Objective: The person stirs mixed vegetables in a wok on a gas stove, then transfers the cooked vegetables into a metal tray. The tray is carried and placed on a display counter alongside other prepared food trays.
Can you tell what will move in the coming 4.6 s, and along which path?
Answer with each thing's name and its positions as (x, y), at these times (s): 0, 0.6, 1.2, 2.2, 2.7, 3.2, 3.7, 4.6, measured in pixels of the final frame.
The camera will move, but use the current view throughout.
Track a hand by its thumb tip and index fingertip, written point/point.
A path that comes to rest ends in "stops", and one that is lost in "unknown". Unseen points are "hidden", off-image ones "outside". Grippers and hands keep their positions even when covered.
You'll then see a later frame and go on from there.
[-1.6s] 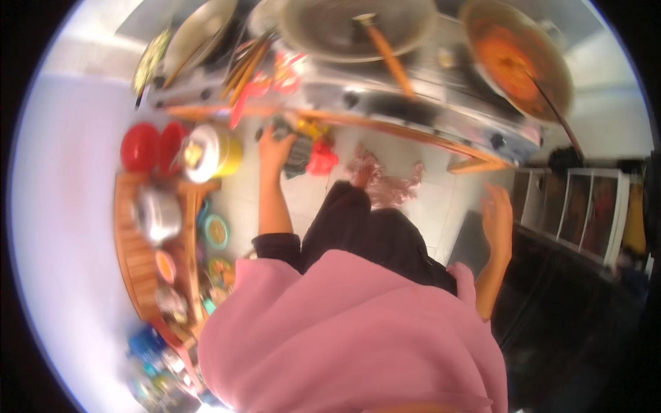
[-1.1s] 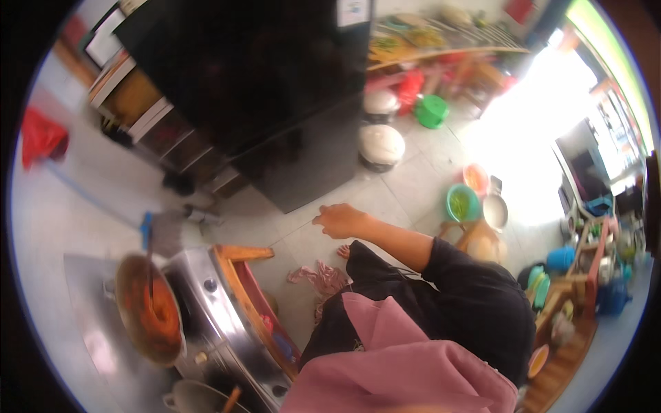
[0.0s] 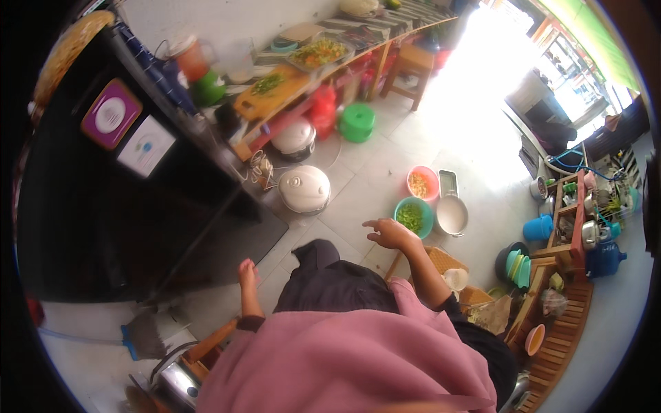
metal tray of mixed vegetables: (319, 53) (319, 53) (319, 48) (317, 59) (326, 55) (339, 46) (377, 40) (486, 48)
left hand: (251, 261)/(249, 258) (295, 118)/(295, 118) (283, 99)/(281, 102) (286, 81)/(284, 85) (291, 76)/(291, 80) (300, 60)/(300, 65) (340, 45)/(340, 50) (458, 39)/(456, 43)
right hand: (370, 238)/(365, 225) (357, 102)/(360, 103) (333, 73)/(340, 73) (337, 58)/(337, 61) (351, 58)/(350, 60) (368, 54)/(366, 57) (407, 59)/(405, 62) (500, 74)/(497, 76)

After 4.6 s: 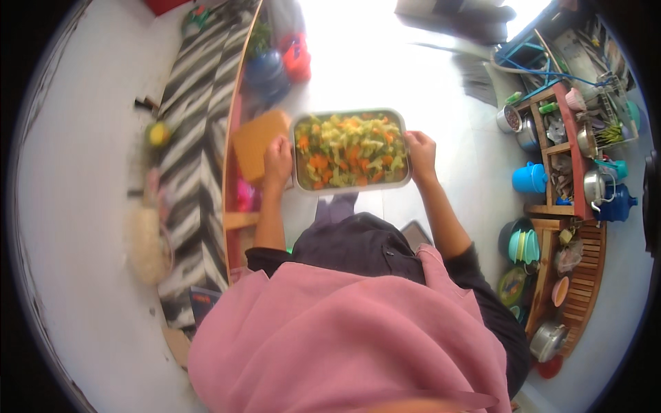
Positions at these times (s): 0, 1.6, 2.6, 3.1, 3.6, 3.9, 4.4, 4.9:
metal tray of mixed vegetables: (350, 151) outside outside outside outside outside outside outside
left hand: (286, 139)/(289, 146) outside outside outside outside outside outside outside
right hand: (408, 134)/(403, 135) outside outside outside outside outside outside outside

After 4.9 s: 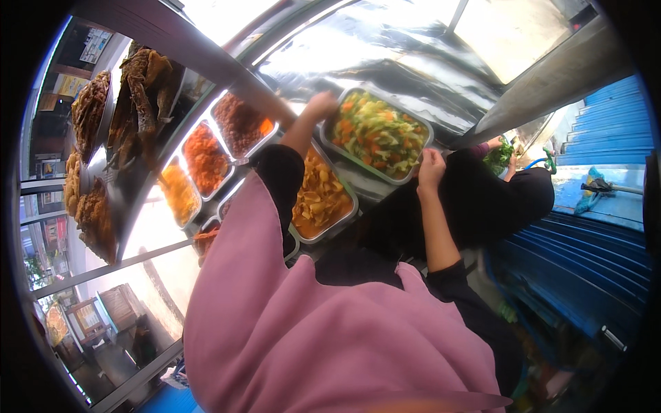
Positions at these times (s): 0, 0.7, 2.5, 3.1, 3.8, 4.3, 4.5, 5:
metal tray of mixed vegetables: (377, 134) (364, 143) hidden hidden hidden hidden hidden hidden
left hand: (338, 111)/(336, 110) (333, 96)/(334, 94) (394, 400)/(395, 396) (423, 390)/(426, 387) outside outside outside outside
right hand: (426, 149)/(422, 151) (402, 176)/(397, 173) (332, 383)/(334, 380) outside/(345, 410) outside outside outside outside

